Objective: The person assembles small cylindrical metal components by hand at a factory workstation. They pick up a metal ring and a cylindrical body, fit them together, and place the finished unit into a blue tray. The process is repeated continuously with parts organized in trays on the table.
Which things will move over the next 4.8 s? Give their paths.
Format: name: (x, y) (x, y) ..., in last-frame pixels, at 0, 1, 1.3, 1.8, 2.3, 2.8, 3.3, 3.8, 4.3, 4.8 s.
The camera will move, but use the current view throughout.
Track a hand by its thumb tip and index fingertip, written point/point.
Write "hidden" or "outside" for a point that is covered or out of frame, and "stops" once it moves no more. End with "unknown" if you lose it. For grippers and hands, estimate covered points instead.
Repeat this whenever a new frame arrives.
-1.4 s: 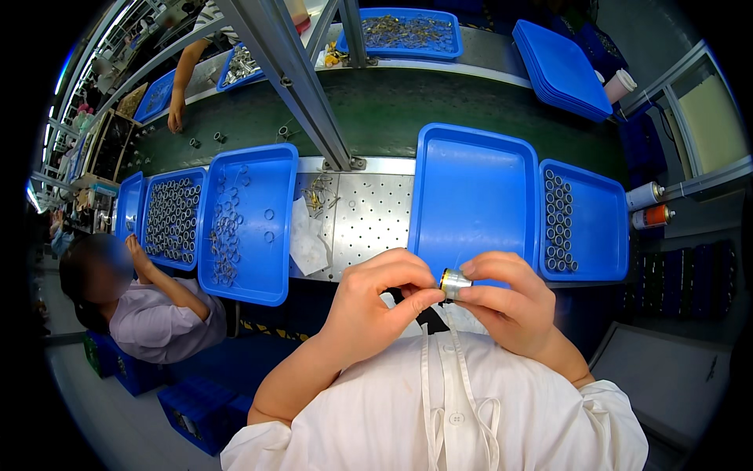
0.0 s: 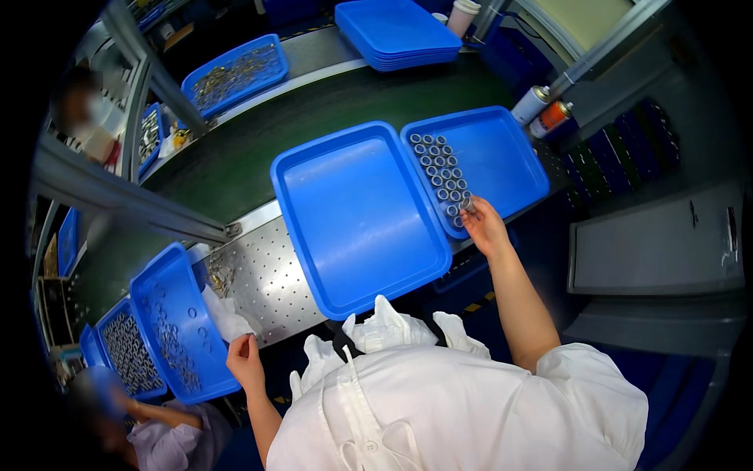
silver metal cylinder with yellow band: (467, 206) (492, 227) (360, 222) (348, 210) stops
silver metal cylinder with yellow band: (167, 232) (167, 232) (167, 232) (167, 232) (182, 219) (146, 338) (178, 376) (186, 403) stops
left hand: (250, 338)/(249, 338) (291, 335)/(289, 332) (294, 335)/(293, 328) (278, 377)/(279, 377) (270, 391)/(269, 390) (179, 357)/(176, 350) (222, 363)/(211, 355) (229, 375)/(215, 373) (222, 385)/(208, 380) (229, 383)/(213, 382)
right hand: (475, 201)/(472, 197) (491, 223)/(489, 220) (367, 223)/(360, 215) (216, 262)/(209, 255) (187, 215)/(191, 212) (182, 325)/(178, 319) (237, 357)/(224, 357) (246, 370)/(228, 372) (238, 379)/(219, 381) (248, 379)/(228, 379)

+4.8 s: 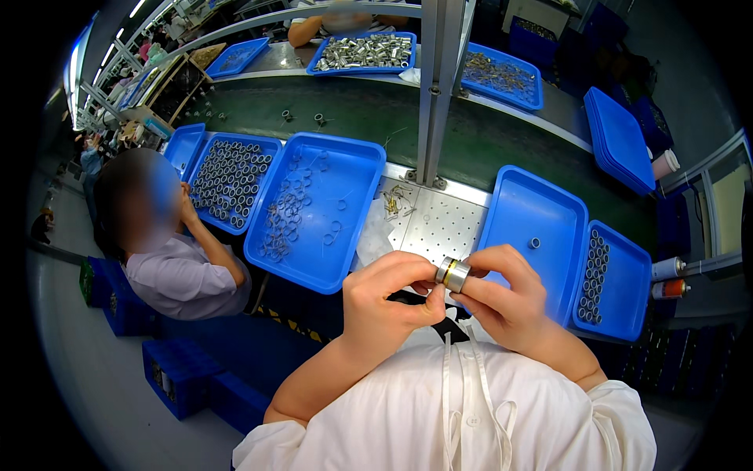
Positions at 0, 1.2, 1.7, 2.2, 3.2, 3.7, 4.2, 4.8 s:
silver metal cylinder with yellow band: (453, 274) (450, 264) (455, 261) (457, 261) (474, 260) stops
left hand: (435, 286)/(431, 275) (434, 281)/(433, 266) (441, 279)/(436, 268) (433, 276)/(435, 265) (457, 276)/(454, 265) stops
right hand: (456, 297)/(458, 283) (455, 291)/(460, 275) (459, 289)/(462, 272) (460, 286)/(467, 268) (479, 284)/(481, 269) (478, 282)/(484, 267) (475, 292)/(485, 275) (486, 289)/(488, 274)

